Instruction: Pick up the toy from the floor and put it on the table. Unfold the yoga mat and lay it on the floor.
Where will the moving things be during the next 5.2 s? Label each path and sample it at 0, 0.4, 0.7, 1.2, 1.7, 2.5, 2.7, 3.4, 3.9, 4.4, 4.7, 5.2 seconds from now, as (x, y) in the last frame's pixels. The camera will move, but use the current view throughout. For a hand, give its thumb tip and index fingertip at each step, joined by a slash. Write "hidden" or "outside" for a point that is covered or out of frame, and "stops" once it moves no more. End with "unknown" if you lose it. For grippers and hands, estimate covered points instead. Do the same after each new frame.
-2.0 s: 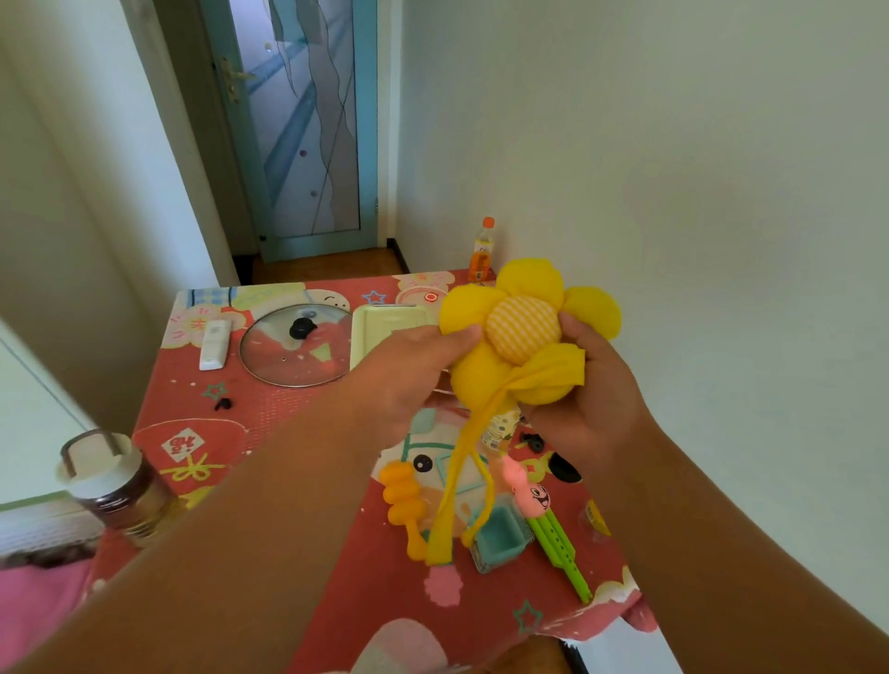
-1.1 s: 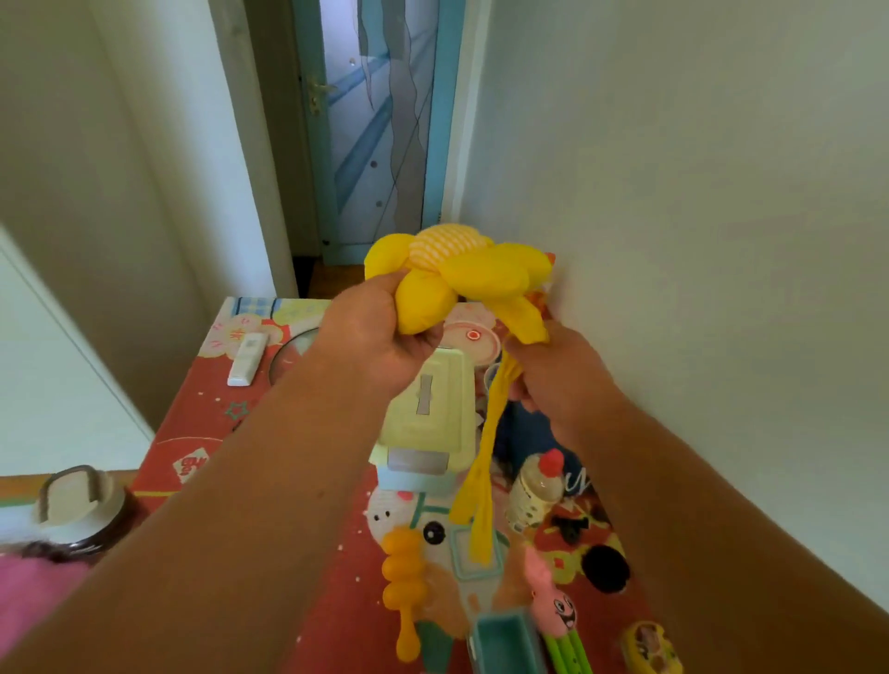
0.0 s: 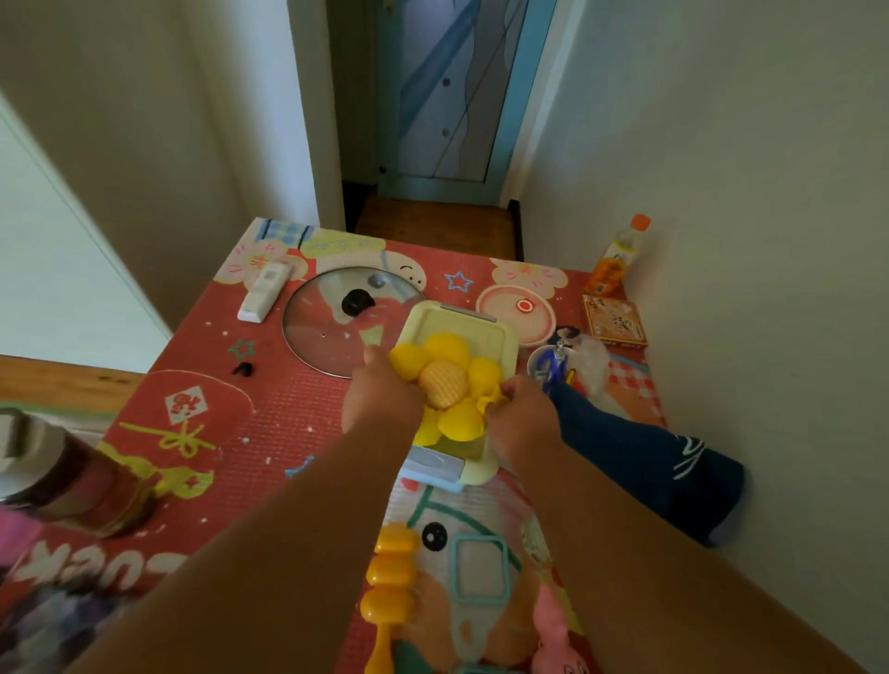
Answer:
left hand: (406, 392)/(380, 358) (406, 417)/(405, 355) (383, 540)/(384, 531) unknown
right hand: (496, 407)/(496, 398) (488, 433)/(485, 400) (422, 533)/(422, 509) unknown

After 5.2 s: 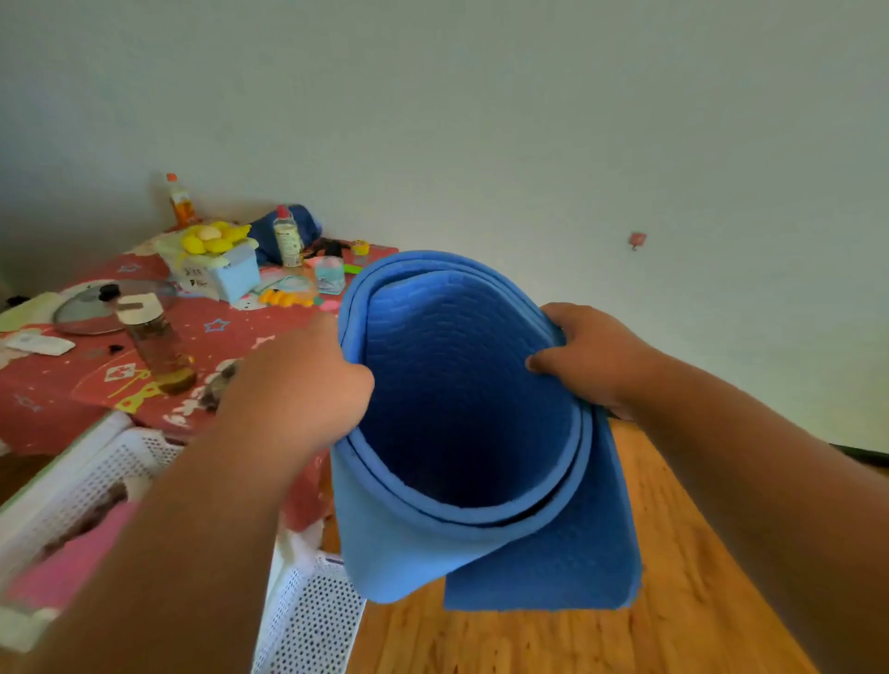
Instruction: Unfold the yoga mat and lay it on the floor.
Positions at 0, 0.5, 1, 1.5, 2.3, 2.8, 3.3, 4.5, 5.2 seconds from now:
blue yoga mat: (469, 424) (615, 423) (630, 369) (651, 433) (621, 554) (619, 559) (628, 568) (625, 550) (699, 566)
left hand: (353, 368)/(340, 353) (652, 372)/(619, 342) (727, 306)/(723, 317) (644, 382)/(648, 387) (596, 663)/(564, 655) outside (677, 585)/(638, 576) (694, 582)/(671, 579) (814, 606)/(788, 601)
right hand: (530, 361)/(526, 343) (720, 380)/(707, 366) (727, 335)/(721, 323) (669, 381)/(665, 388) (628, 636)/(592, 625) (625, 613)/(608, 610) (632, 560)/(616, 552) (679, 538)/(662, 531) (791, 568)/(775, 564)

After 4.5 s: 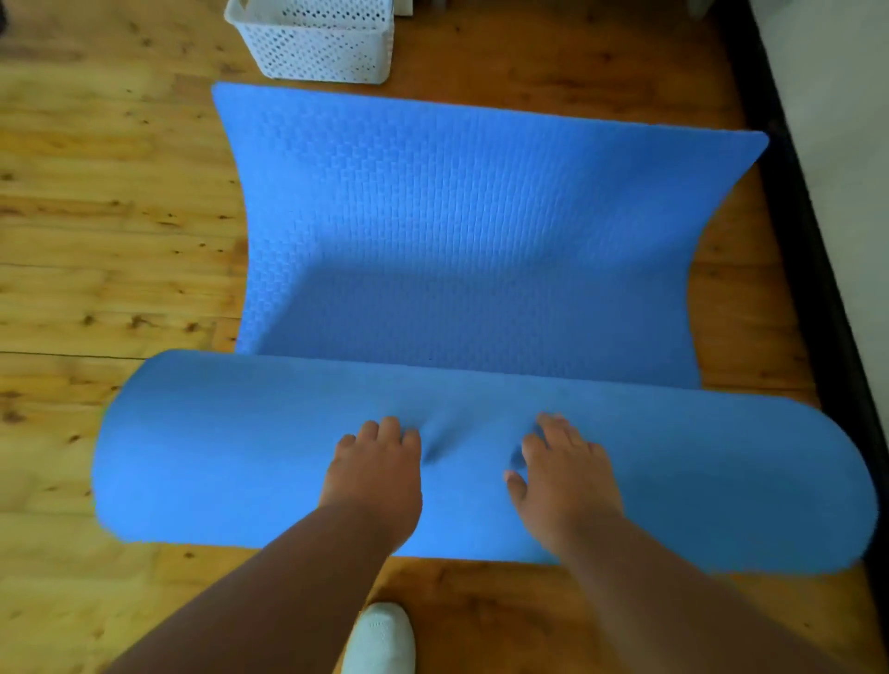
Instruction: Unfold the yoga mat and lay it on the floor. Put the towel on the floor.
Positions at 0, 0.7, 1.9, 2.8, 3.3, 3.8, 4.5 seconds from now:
blue yoga mat: (479, 382) (481, 609) outside (444, 597) stops
left hand: (402, 469)/(409, 426) outside outside unknown
right hand: (507, 469)/(522, 442) outside outside unknown

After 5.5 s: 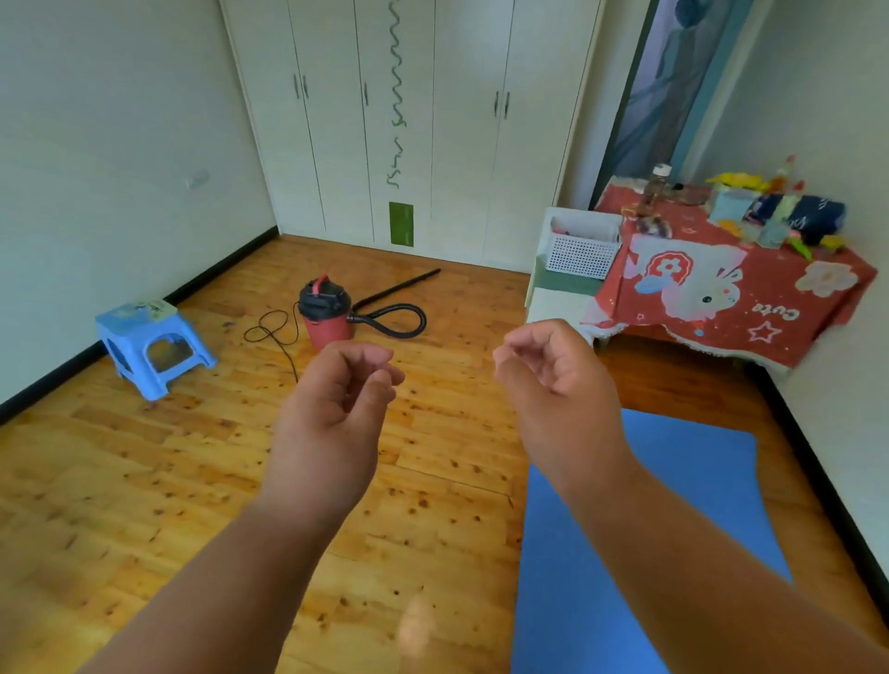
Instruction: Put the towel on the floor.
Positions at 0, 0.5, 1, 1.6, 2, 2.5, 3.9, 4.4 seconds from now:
left hand: (378, 377)/(392, 359) (419, 210)/(427, 205) (492, 173)/(499, 162) (501, 126)/(504, 124) (539, 131)/(542, 128) (568, 184)/(570, 186) (567, 235)/(570, 238) (576, 227)/(575, 228)
right hand: (499, 352)/(502, 342) (463, 207)/(464, 202) (530, 159)/(531, 156) (521, 130)/(522, 130) (557, 135)/(557, 136) (585, 190)/(585, 191) (581, 238)/(583, 241) (583, 222)/(585, 220)

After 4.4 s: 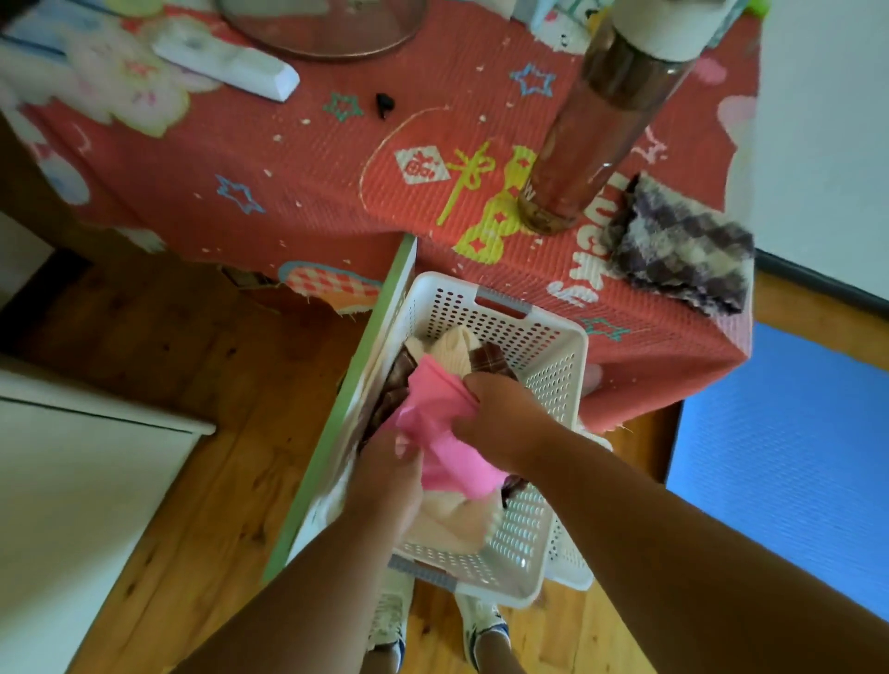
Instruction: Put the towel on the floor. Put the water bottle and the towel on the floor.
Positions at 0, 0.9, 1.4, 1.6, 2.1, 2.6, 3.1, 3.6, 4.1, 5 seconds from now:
folded pink cloth: (444, 431) outside outside outside outside outside outside (662, 630) (656, 627) (653, 625)
left hand: (415, 431)/(426, 438) outside outside outside outside outside outside/(751, 670) (653, 630)/(652, 612) (651, 620)/(643, 608) unknown
right hand: (457, 418)/(467, 416) outside outside outside outside outside outside (718, 654)/(716, 642) (714, 642)/(714, 637) unknown

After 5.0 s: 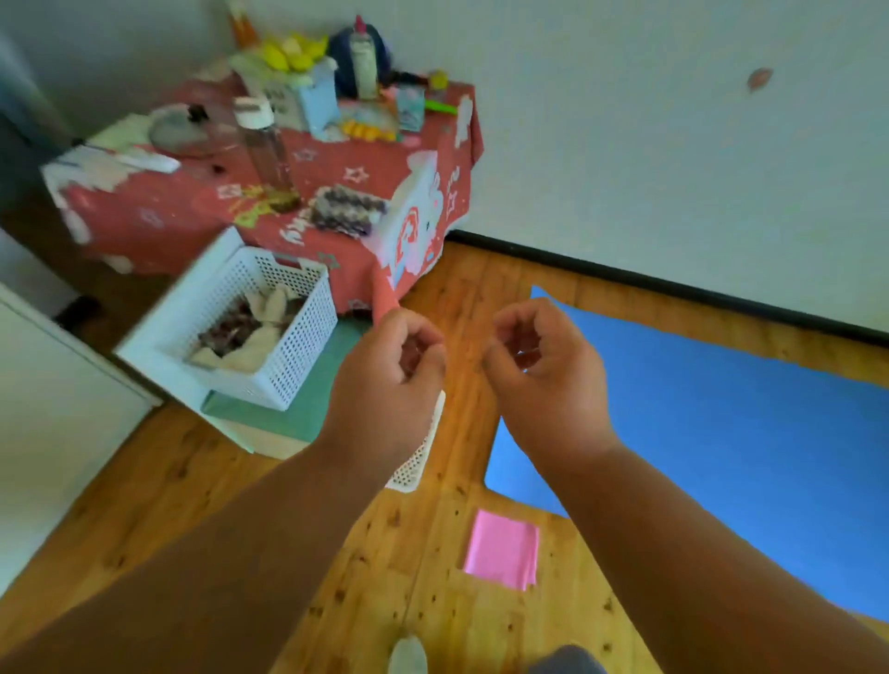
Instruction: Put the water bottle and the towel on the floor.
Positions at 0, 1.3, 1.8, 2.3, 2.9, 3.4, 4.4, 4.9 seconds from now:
clear water bottle with white lid: (267, 156) (267, 156) (267, 156) (284, 148) (391, 228) (617, 413) (672, 506) (622, 525)
brown checkered towel: (347, 211) (347, 211) (348, 214) (345, 189) (460, 286) (649, 502) (674, 585) (587, 574)
left hand: (440, 348)/(439, 347) (261, 126)/(247, 115) (273, 136)/(224, 115) (293, 138)/(269, 115) (399, 234)/(387, 190) (648, 431)/(636, 374) (709, 531)/(694, 495) (646, 549)/(633, 522)
right hand: (491, 342)/(496, 330) (343, 175)/(357, 188) (355, 218)/(360, 228) (345, 175)/(348, 178) (466, 283)/(470, 288) (662, 501)/(671, 510) (682, 585)/(685, 583) (605, 585)/(605, 585)

